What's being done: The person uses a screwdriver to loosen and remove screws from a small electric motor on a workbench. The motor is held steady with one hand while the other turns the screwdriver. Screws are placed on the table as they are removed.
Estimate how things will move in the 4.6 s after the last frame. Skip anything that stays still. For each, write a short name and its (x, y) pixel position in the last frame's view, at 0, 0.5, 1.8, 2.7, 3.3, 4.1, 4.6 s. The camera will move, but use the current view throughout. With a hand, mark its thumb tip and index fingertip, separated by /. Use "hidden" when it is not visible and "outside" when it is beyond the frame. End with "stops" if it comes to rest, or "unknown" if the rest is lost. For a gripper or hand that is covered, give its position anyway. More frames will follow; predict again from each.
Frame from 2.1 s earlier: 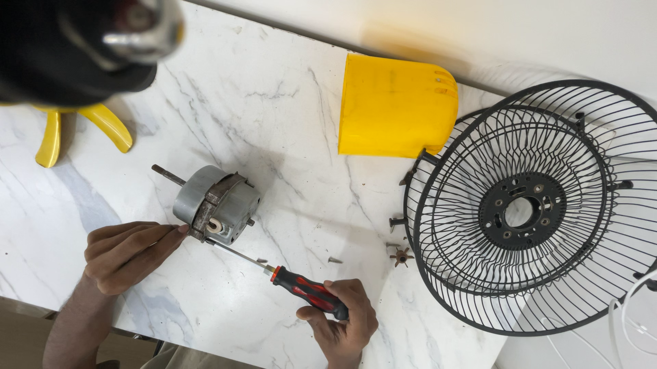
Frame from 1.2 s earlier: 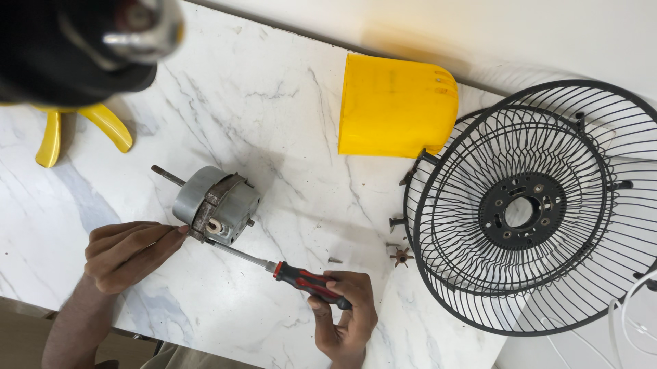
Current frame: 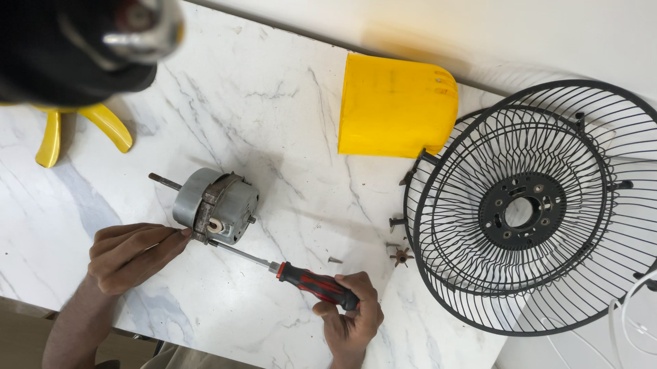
right hand: (309, 287)/(342, 269) (311, 295)/(335, 272) (310, 295)/(336, 277) (312, 300)/(343, 287) (316, 297)/(341, 280) (302, 291)/(324, 273) (299, 293)/(322, 273)

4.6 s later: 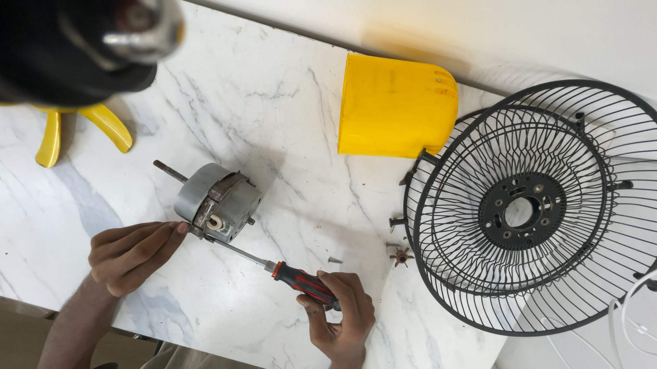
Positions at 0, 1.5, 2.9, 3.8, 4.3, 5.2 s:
gray electric motor: (218, 202) (219, 195) (216, 192) stops
red and black screwdriver: (279, 271) (213, 294) (230, 288) (229, 288) (231, 287) (239, 280)
left hand: (179, 232)/(181, 229) (234, 225)/(215, 201) (234, 218)/(214, 196) (232, 214)/(205, 189) (220, 226)/(184, 193) (218, 232)/(183, 200)
right hand: (300, 293)/(322, 273) (213, 314)/(237, 307) (233, 303)/(241, 286) (240, 308)/(246, 290) (230, 306)/(244, 296) (236, 301)/(248, 281)

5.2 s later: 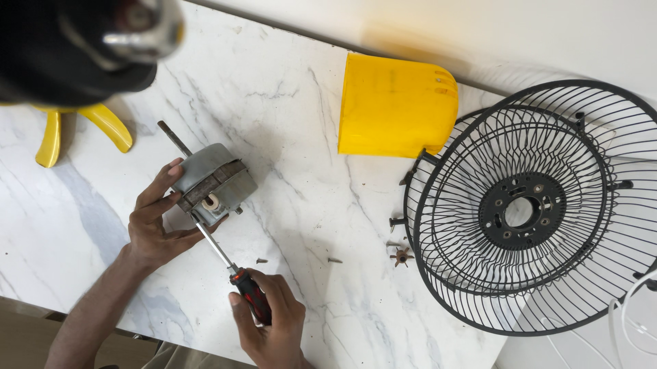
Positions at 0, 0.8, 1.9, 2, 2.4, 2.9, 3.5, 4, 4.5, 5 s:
red and black screwdriver: (238, 275) (249, 269) (245, 273) (247, 274) (245, 279) (244, 280) (248, 282) (256, 278) (258, 280) (253, 286)
left hand: (217, 227)/(183, 195) (170, 193)/(167, 200) (176, 199)/(171, 213) (175, 200)/(172, 214) (169, 196)/(172, 210) (177, 199)/(175, 210) (172, 204)/(176, 211) (179, 199)/(175, 207) (175, 196)/(180, 208) (177, 198)/(179, 210)
right hand: (235, 296)/(247, 276) (257, 272)/(267, 263) (249, 286)/(257, 266) (250, 284)/(258, 265) (246, 285)/(253, 280) (252, 286)/(252, 275) (244, 285)/(258, 273) (261, 273)/(260, 272) (259, 278)/(268, 274) (252, 292)/(267, 279)

